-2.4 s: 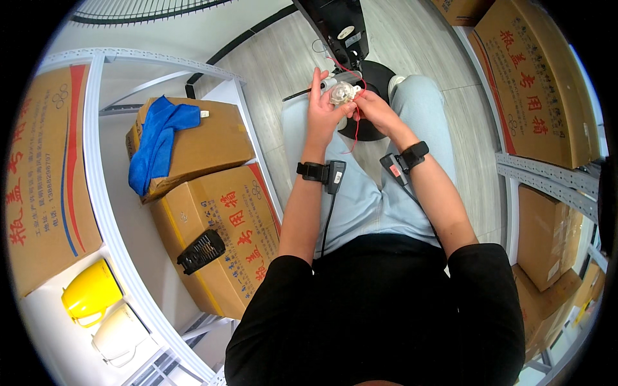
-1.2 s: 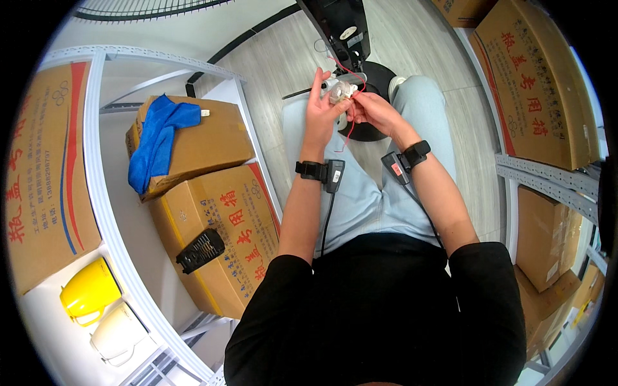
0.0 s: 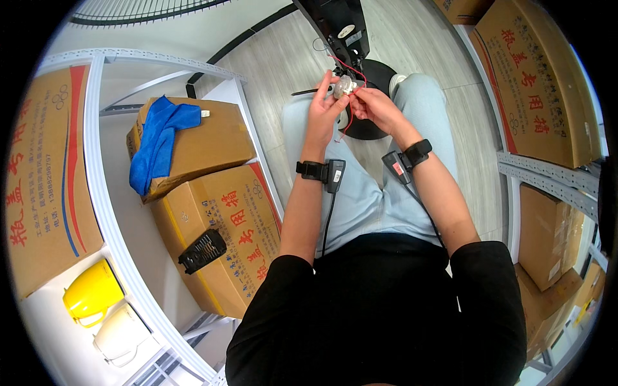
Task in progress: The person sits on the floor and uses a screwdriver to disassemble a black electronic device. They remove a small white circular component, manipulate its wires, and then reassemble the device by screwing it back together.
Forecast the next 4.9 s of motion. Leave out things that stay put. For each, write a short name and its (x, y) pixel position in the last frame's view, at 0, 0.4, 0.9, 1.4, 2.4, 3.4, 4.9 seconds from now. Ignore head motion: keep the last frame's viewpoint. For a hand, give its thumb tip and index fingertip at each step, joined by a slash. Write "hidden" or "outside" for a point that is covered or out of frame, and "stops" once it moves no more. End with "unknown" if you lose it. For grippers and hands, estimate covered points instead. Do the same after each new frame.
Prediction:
left hand: (347, 98)/(329, 73) (349, 100)/(336, 76) (343, 96)/(333, 77) (354, 104)/(332, 72) (355, 106)/(333, 72) (358, 108)/(334, 71) (351, 102)/(327, 72)

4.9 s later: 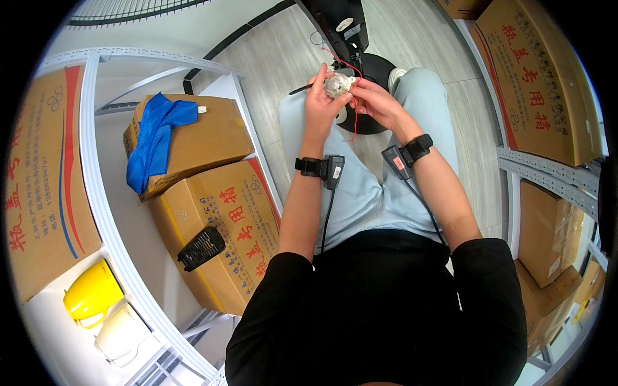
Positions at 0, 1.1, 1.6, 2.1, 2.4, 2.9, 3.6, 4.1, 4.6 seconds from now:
left hand: (350, 97)/(325, 66) (352, 98)/(330, 67) (341, 89)/(326, 68) (327, 82)/(336, 74) (326, 82)/(340, 76) (332, 83)/(347, 80) (330, 84)/(343, 79) (332, 88)/(339, 76) (328, 87)/(339, 76)
right hand: (348, 87)/(343, 88) (350, 85)/(350, 97) (345, 87)/(344, 94) (344, 93)/(347, 90) (346, 95)/(350, 89) (349, 89)/(357, 93) (349, 93)/(354, 95) (349, 91)/(353, 95) (346, 90)/(349, 99)

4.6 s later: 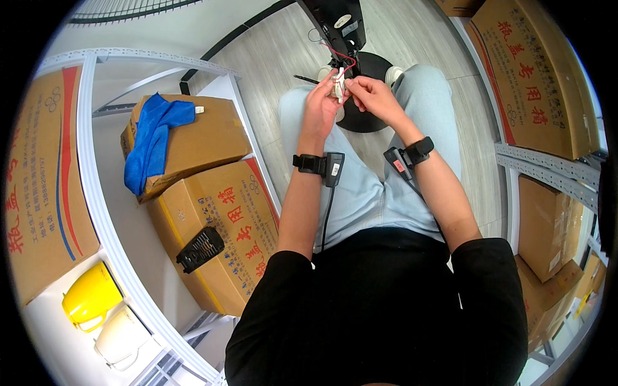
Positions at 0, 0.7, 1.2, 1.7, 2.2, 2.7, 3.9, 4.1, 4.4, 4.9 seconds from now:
white round timer with red wires: (338, 85) (324, 83) (318, 85) (288, 93) (287, 102) (287, 102) (314, 64) stops
grey-handled screwdriver: (323, 84) (353, 89) (348, 96) (364, 83) (341, 66) (332, 55) (358, 68) (361, 67) (362, 66) (366, 63)
left hand: (327, 82)/(337, 72) (307, 79)/(326, 74) (298, 82)/(318, 72) (271, 92)/(285, 78) (270, 95)/(288, 85) (265, 97)/(286, 84) (329, 64)/(316, 46) stops
right hand: (345, 85)/(348, 95) (348, 95)/(354, 80) (352, 108)/(351, 101) (360, 94)/(361, 94) (323, 69)/(324, 58) (313, 59)/(312, 49) (337, 69)/(340, 59) (337, 68)/(340, 60) (338, 70)/(341, 66) (342, 66)/(340, 65)

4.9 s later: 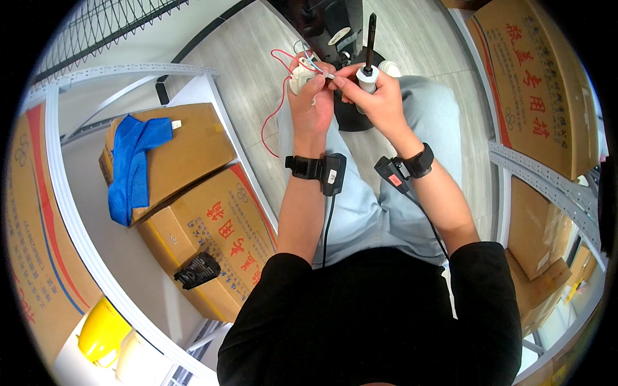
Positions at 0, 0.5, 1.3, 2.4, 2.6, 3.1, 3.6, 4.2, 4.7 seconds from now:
white round timer with red wires: (303, 76) (304, 77) (304, 77) (303, 77) (304, 77) (303, 79) (292, 84) (308, 82) (327, 78)
grey-handled screwdriver: (367, 77) (364, 78) (362, 81) (363, 79) (362, 80) (368, 76) (364, 78) (347, 93) (365, 79)
left hand: (319, 78)/(307, 53) (320, 81)/(310, 54) (319, 80)/(309, 54) (317, 79)/(308, 58) (316, 80)/(308, 60) (304, 77)/(304, 52) (257, 79)/(295, 53) (288, 87)/(305, 61) (341, 97)/(315, 57)
right hand: (338, 82)/(336, 78) (337, 82)/(334, 78) (334, 84)/(338, 79) (335, 87)/(333, 80) (334, 88)/(332, 80) (341, 79)/(337, 74) (339, 82)/(339, 69) (323, 99)/(326, 89) (345, 78)/(338, 78)

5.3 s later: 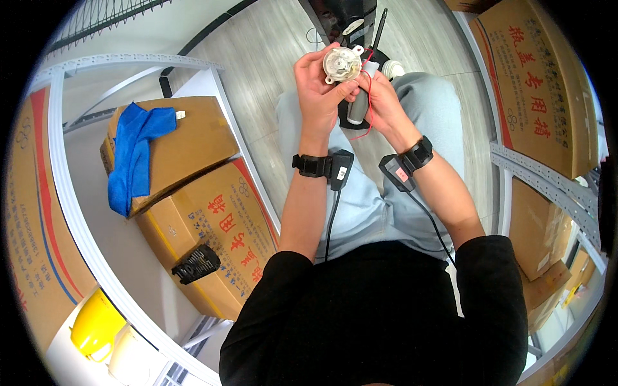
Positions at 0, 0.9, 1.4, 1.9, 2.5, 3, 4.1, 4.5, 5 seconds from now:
white round timer with red wires: (342, 65) (351, 69) (354, 72) (361, 75) (360, 74) (350, 69) (318, 63) (319, 63) hidden
grey-handled screwdriver: (368, 73) (367, 92) (369, 95) (372, 98) (372, 97) (373, 90) (378, 104) (384, 102) (379, 110)
left hand: (355, 83)/(321, 52) (360, 89)/(331, 53) (364, 94)/(335, 55) (368, 98)/(342, 57) (367, 96)/(341, 57) (351, 83)/(330, 54) (308, 63)/(320, 66) (314, 65)/(323, 69) (255, 123)/(262, 115)
right hand: (353, 69)/(344, 70) (362, 69)/(348, 69) (366, 74)/(350, 73) (366, 72)/(354, 70) (366, 73)/(356, 72) (367, 69)/(357, 76) (371, 86)/(367, 97) (376, 86)/(372, 95) (375, 81)/(374, 88)

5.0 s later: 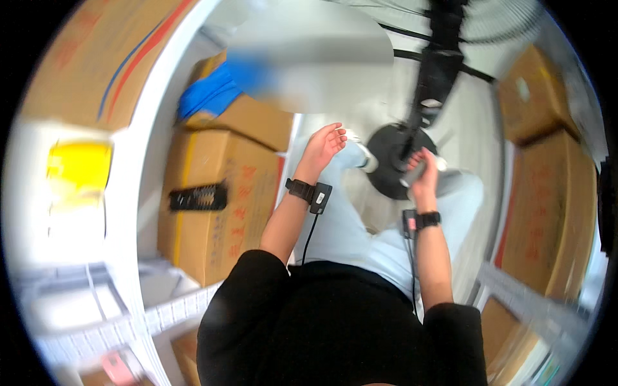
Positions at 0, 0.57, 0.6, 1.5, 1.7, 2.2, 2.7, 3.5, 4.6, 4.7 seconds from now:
grey-handled screwdriver: (417, 171) (420, 166) (420, 167) (425, 166) (426, 167) (424, 168) (411, 163) (413, 168) (403, 139) (404, 138)
black slotted plastic cover panel: (199, 197) (202, 197) (202, 197) (191, 177) (202, 155) (309, 108) (368, 106) (358, 123) stops
push-button switch assembly: (403, 128) (403, 128) (403, 128) (403, 128) (403, 128) (403, 128) (403, 128) (403, 128) (390, 135) (389, 136)
left hand: (333, 126)/(340, 125) (200, 197)/(205, 201) (201, 198)/(207, 203) (210, 182)/(211, 178) (219, 167)/(222, 162) (319, 140)/(324, 134) (379, 145)/(379, 137) (343, 108)/(356, 110) stops
right hand: (426, 149)/(422, 154) (426, 148)/(426, 156) (426, 148)/(425, 156) (431, 149)/(430, 156) (433, 149)/(431, 157) (415, 155)/(410, 155) (397, 158)/(401, 148) (403, 160)/(404, 157) (393, 138)/(400, 131) (393, 137)/(401, 130)

